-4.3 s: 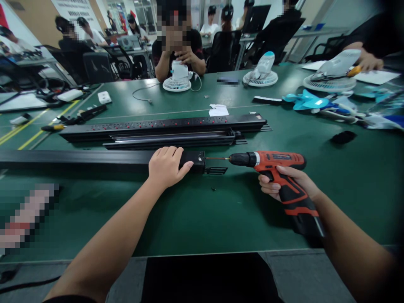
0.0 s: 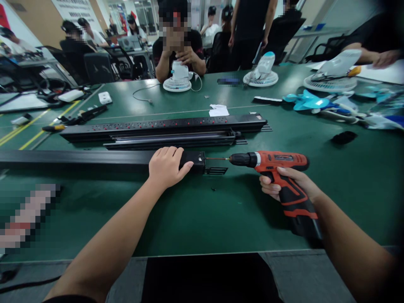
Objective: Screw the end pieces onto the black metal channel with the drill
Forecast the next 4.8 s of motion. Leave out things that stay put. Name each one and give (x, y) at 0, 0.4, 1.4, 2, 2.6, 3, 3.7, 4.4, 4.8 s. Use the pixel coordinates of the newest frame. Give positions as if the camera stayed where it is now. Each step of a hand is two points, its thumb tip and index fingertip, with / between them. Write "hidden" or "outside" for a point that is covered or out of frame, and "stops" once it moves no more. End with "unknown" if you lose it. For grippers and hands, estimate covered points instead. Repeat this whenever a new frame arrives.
long black metal channel: (102, 161) (103, 160) (101, 161) (99, 161) (98, 162) (99, 162) (95, 161) stops

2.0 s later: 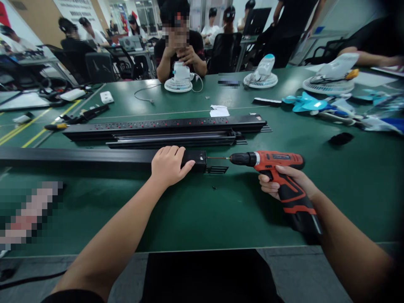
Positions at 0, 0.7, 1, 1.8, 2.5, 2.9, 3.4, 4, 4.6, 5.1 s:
right hand: (278, 168)/(267, 177) (277, 168)/(266, 174) (277, 168)/(266, 174) (277, 167)/(267, 175) (277, 167)/(266, 176) (277, 167)/(267, 176) (277, 168)/(267, 176) (281, 172)/(260, 176) (281, 171)/(264, 172) (278, 168)/(262, 167)

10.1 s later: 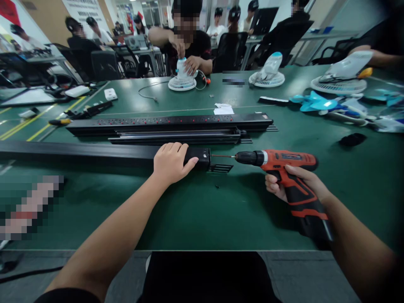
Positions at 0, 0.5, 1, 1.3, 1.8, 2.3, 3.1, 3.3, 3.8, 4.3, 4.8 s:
right hand: (286, 167)/(270, 169) (286, 167)/(269, 169) (287, 167)/(269, 167) (286, 168)/(270, 169) (286, 168)/(274, 172) (286, 168)/(274, 173) (287, 168)/(277, 176) (287, 168)/(276, 176) (287, 168)/(277, 177) (287, 168)/(278, 178) (288, 168)/(274, 172)

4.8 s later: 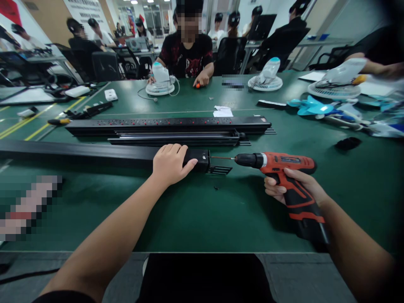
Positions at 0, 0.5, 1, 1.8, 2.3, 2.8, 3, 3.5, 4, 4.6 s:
orange and black cordless drill: (288, 178) (288, 177) (288, 178) (289, 178) (289, 178) (290, 178) (291, 178) (290, 174) (290, 170) (290, 169)
left hand: (195, 159)/(187, 150) (195, 158)/(187, 150) (195, 159)/(187, 150) (195, 159)/(187, 150) (195, 159)/(186, 150) (195, 159)/(187, 150) (195, 159)/(187, 150) (194, 159)/(191, 148) (210, 156)/(209, 155) (206, 157)/(210, 158)
right hand: (285, 170)/(272, 175) (286, 172)/(273, 177) (286, 172)/(275, 179) (286, 172)/(277, 181) (287, 174)/(271, 175) (289, 174)/(273, 175) (290, 173)/(273, 175) (288, 168)/(272, 169) (289, 164)/(273, 161) (291, 162)/(275, 160)

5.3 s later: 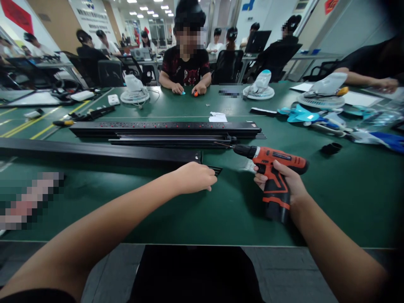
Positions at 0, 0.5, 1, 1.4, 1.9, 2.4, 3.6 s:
long black metal channel: (101, 153) (101, 153) (98, 153) (101, 153) (99, 154) (91, 155) (59, 152)
black pronged end piece: (213, 169) (213, 169) (213, 172) (219, 175) (221, 173) (216, 171) (216, 171)
left hand: (207, 189)/(204, 185) (205, 182)/(199, 181) (206, 170)/(206, 163) (211, 168)/(212, 168) (215, 171)/(214, 165) (203, 169)/(196, 151) (157, 160)/(156, 147)

